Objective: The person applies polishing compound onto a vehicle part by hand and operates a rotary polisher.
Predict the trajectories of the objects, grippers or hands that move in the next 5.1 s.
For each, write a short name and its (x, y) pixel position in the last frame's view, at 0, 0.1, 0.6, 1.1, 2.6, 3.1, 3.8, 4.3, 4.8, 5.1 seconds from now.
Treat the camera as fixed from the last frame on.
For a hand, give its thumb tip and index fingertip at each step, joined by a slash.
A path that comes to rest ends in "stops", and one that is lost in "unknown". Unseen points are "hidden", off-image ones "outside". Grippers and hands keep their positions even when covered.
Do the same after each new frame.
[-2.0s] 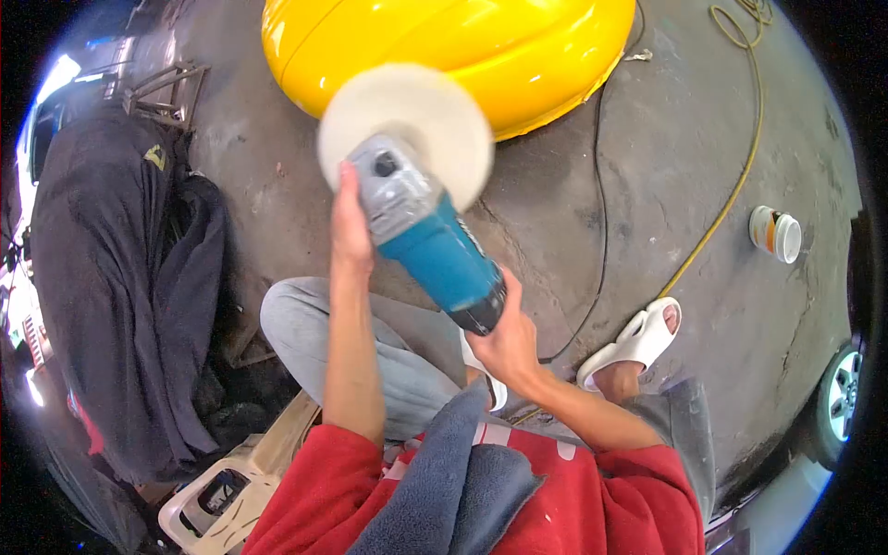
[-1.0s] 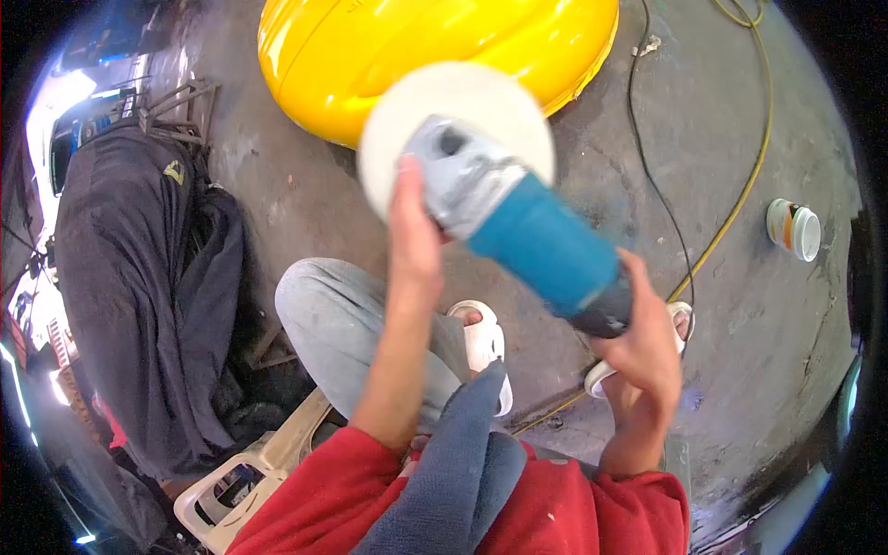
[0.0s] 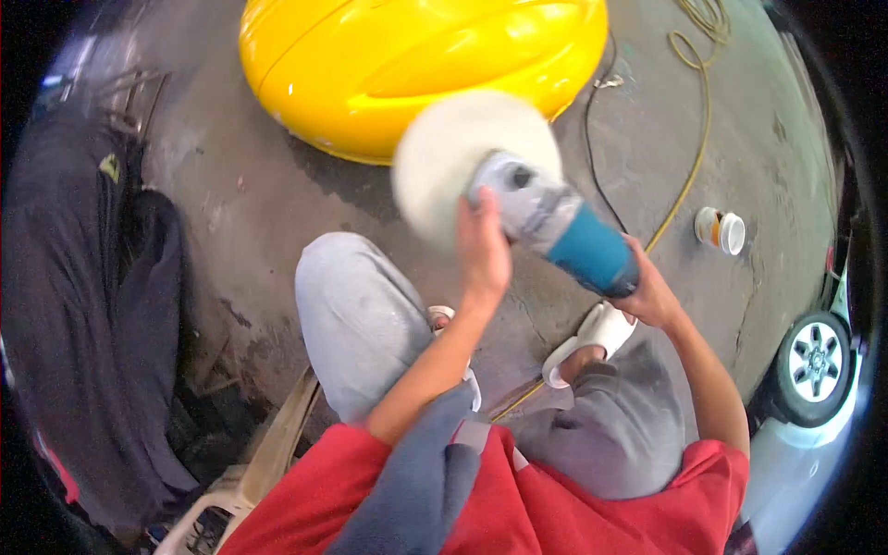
teal rotary polisher with white wool pad: (527, 205) (488, 215) (512, 212) (613, 168) (654, 109) (611, 188) (643, 120) (592, 185) (634, 143) (535, 213)
left hand: (476, 188)/(491, 182) (426, 194)/(445, 183) (458, 193)/(457, 185) (610, 141)/(595, 146) (681, 96)/(647, 84) (635, 175)/(610, 155) (671, 111)/(642, 96) (632, 177)/(604, 159) (670, 133)/(633, 116) (524, 200)/(505, 193)
right hand: (614, 295)/(618, 232) (587, 285)/(587, 224) (599, 291)/(598, 234) (665, 280)/(668, 226) (666, 223)/(659, 191) (655, 282)/(649, 238) (702, 241)/(706, 187) (624, 291)/(623, 245) (633, 262)/(626, 235) (599, 289)/(603, 240)

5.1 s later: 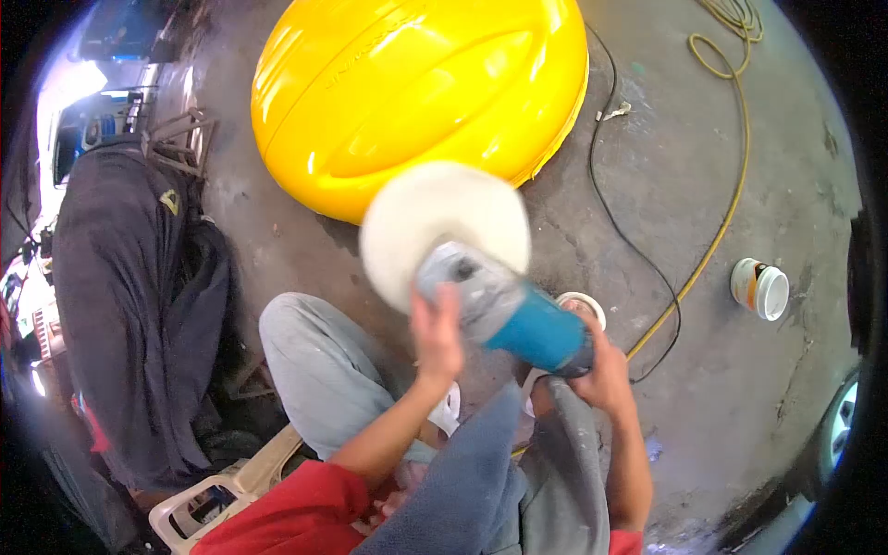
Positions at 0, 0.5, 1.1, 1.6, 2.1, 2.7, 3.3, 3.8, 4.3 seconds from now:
teal rotary polisher with white wool pad: (479, 291) (518, 252) (723, 307) (722, 321) (722, 321) (722, 308) (724, 314) (720, 308) (724, 287)
glossy yellow vehicle body shell: (419, 94) (419, 94) (426, 101) (460, 105) (452, 94) (440, 92) (460, 99) (462, 81) (462, 54)
left hand: (441, 286)/(442, 272) (416, 293)/(428, 265) (359, 222)/(370, 217) (430, 241)/(443, 236) (520, 188)/(528, 181) (361, 222)/(375, 215) (424, 234)/(423, 227) (447, 183)/(458, 174) (531, 227)/(537, 224)
right hand: (565, 372)/(577, 316) (529, 393)/(554, 304) (680, 387)/(687, 340) (687, 381)/(685, 347) (682, 383)/(686, 347) (681, 380)/(690, 344) (685, 382)/(688, 346) (685, 378)/(691, 341) (688, 369)/(692, 315)

